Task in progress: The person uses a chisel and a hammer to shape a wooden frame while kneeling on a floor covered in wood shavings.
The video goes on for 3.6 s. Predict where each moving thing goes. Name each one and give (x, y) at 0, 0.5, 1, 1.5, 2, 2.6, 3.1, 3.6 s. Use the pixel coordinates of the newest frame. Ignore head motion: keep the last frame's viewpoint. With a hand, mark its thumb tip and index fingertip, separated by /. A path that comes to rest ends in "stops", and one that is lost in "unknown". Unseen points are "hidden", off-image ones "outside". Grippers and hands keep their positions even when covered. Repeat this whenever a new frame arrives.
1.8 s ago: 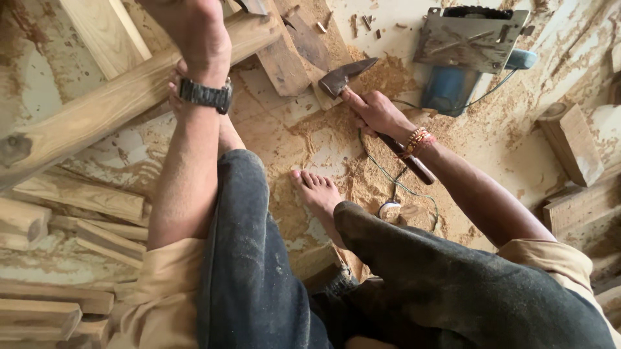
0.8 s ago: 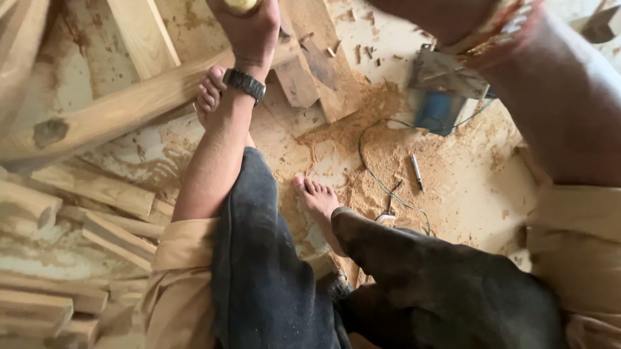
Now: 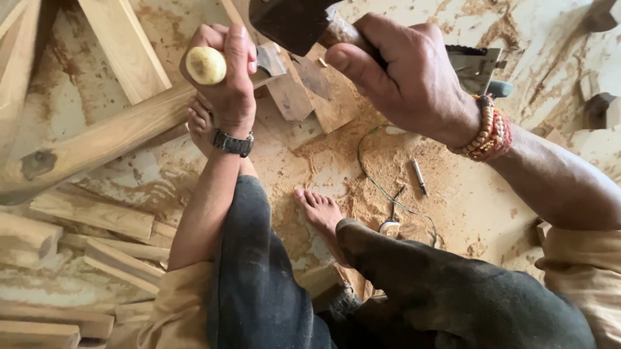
adze-style hammer with wooden handle: (335, 34) (329, 25) (266, 44) (298, 52) (384, 129) (397, 136) (386, 135) (387, 127)
wide chisel with yellow handle: (228, 64) (236, 45) (205, 80) (169, 122) (124, 173) (201, 192) (194, 189) (185, 186)
long wooden beam with round dark knot: (126, 131) (126, 131) (126, 131) (126, 131) (126, 131) (126, 131) (84, 176) (128, 97)
left hand: (236, 27)/(234, 51) (246, 15)/(237, 33) (268, 46)/(225, 23) (293, 53)/(281, 32) (196, 88)/(188, 101) (223, 154)/(208, 140) (200, 108)/(158, 81) (222, 84)/(164, 36)
right hand: (336, 57)/(372, 66) (341, 53)/(372, 61) (272, 61)/(278, 33) (309, 71)/(327, 48) (365, 105)/(378, 137) (387, 126)/(395, 137) (377, 129)/(384, 132) (376, 128)/(381, 128)

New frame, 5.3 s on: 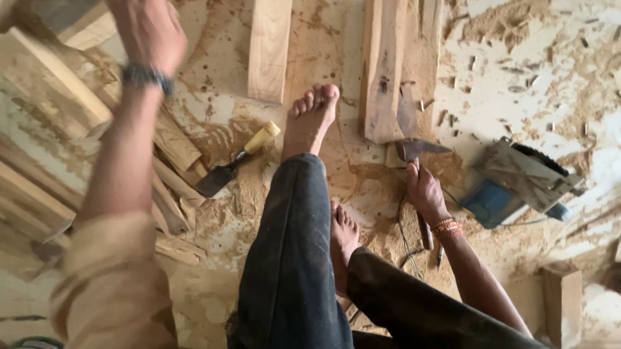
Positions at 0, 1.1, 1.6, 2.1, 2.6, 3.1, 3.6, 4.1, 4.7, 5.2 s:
adze-style hammer with wooden handle: (417, 174) (416, 164) (431, 182) (432, 179) (439, 175) (440, 175) (437, 177) (427, 169) (415, 165) (411, 166)
wooden beam with dark streaked end: outside outside outside outside outside outside (19, 147) (240, 34) (242, 37) (282, 53)
left hand: (177, 11)/outside (243, 122)/(236, 110) (210, 114)/(213, 103) (64, 132)/outside (80, 136)/(9, 118) (23, 139)/(1, 155) (111, 97)/(128, 87) (304, 22)/(313, 19) (224, 70)/(203, 10) (273, 73)/(275, 31)
right hand: (409, 166)/(412, 171) (409, 163)/(414, 169) (424, 175)/(424, 182) (426, 173)/(422, 183) (432, 169)/(426, 186) (436, 168)/(428, 184) (431, 175)/(431, 174) (422, 164)/(421, 176) (410, 165)/(414, 171) (408, 162)/(410, 161)

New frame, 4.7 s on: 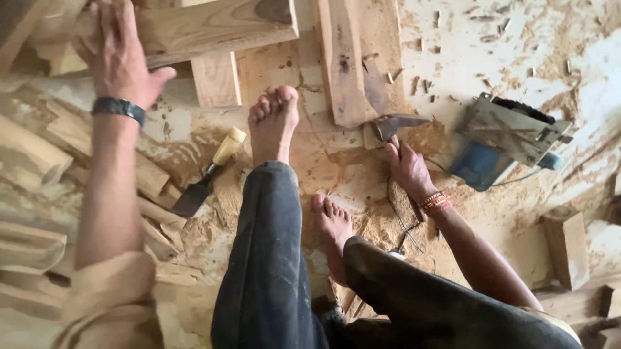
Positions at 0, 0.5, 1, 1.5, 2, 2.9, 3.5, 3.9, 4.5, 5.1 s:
adze-style hammer with wooden handle: (396, 147) (392, 148) (394, 144) (394, 145) (394, 145) (409, 145) (372, 155) (371, 152) stops
wide chisel with yellow handle: (211, 172) (211, 172) (211, 172) (211, 172) (211, 172) (179, 123) hidden hidden (250, 69) (271, 116)
wooden beam with dark streaked end: (180, 31) (232, 44) (240, 34) (243, 48) (242, 57) (252, 64) stops
left hand: (171, 70)/(129, 4) (227, 67)/(219, 19) (148, 79)/(70, 31) (142, 71)/(115, 23) (128, 67)/(128, 65) (233, 135)/(219, 127) (265, 103)/(255, 100) (267, 94)/(259, 95) (268, 84)/(265, 93) (279, 82)/(276, 97)
right hand: (390, 147)/(396, 153) (387, 145)/(390, 143) (387, 146)/(393, 151) (387, 142)/(393, 149) (386, 144)/(391, 149) (394, 154)/(395, 147) (367, 161)/(369, 168) (367, 161)/(369, 167) stops

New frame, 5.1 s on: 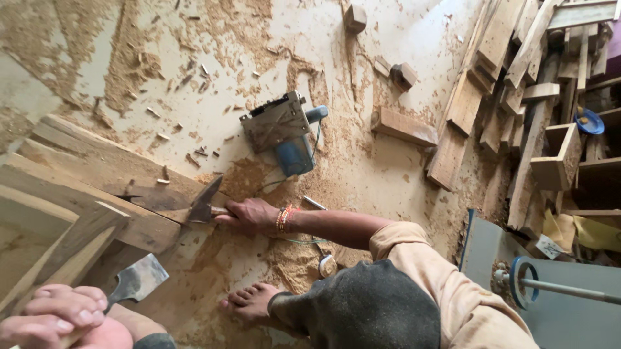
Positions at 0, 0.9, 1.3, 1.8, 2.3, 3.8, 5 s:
adze-style hammer with wooden handle: (217, 210) (217, 210) (214, 210) (213, 209) (211, 211) (201, 209) (204, 210)
wide chisel with yellow handle: (109, 302) (113, 292) (113, 286) (112, 290) (61, 251) (87, 223) (86, 210)
left hand: (40, 326)/(62, 325) (51, 315)/(68, 313) (58, 301)/(74, 303) (57, 311)/(79, 307) (117, 235)/(107, 206) (88, 232)/(83, 206) (97, 214)/(77, 225)

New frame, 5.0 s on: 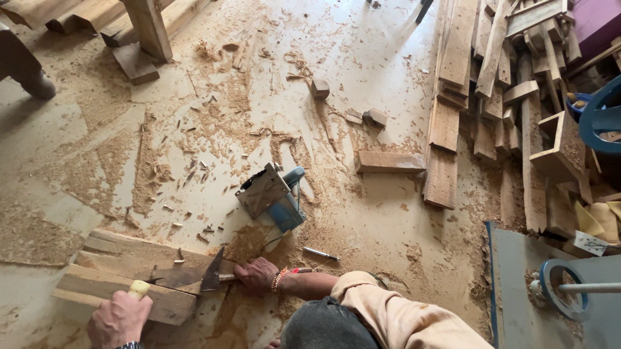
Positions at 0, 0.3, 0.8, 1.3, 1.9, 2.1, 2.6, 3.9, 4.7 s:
adze-style hammer with wooden handle: (225, 277) (225, 278) (228, 274) (228, 273) (227, 273) (228, 272) (228, 271) (233, 268) (254, 246)
wide chisel with yellow handle: (132, 296) (127, 295) (124, 307) (127, 306) (128, 298) (129, 298) (130, 295) (141, 292) (57, 346)
left hand: (143, 297)/(130, 308) (139, 298)/(127, 301) (139, 297)/(131, 302) (139, 291)/(132, 298) (142, 292)/(132, 298) (141, 291)/(133, 297) (140, 291)/(134, 302) (136, 296)/(132, 307) outside
right hand: (240, 280)/(243, 273) (241, 281)/(244, 274) (242, 278)/(245, 272) (241, 277)/(246, 269) (242, 277)/(246, 269) (241, 277)/(245, 268) (243, 279)/(247, 268) (248, 273)/(252, 266) (260, 254)/(259, 250)

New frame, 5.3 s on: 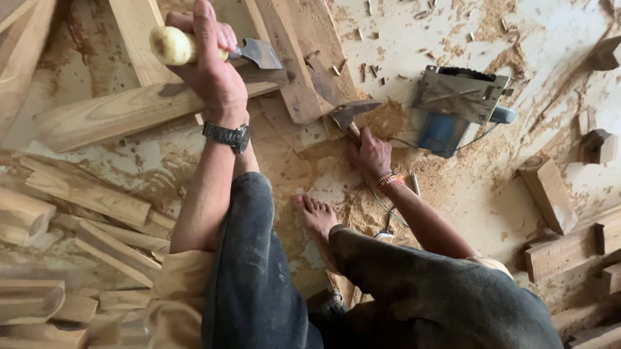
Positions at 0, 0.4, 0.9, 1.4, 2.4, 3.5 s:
adze-style hammer with wooden handle: (355, 132) (354, 136) (354, 92) (237, 22) (380, 84) hidden
wide chisel with yellow handle: (218, 48) (233, 50) (224, 53) (232, 53) (216, 87) (243, 74)
left hand: (201, 11)/(202, 32) (222, 18)/(165, 1) (247, 27)/(238, 31) (255, 35)/(227, 27) (217, 52)/(214, 74) (265, 47)/(256, 67)
right hand: (352, 144)/(362, 137) (350, 147)/(356, 148) (346, 92)/(343, 101) (245, 36)/(244, 18) (364, 111)/(369, 119) (289, 75)/(318, 49)

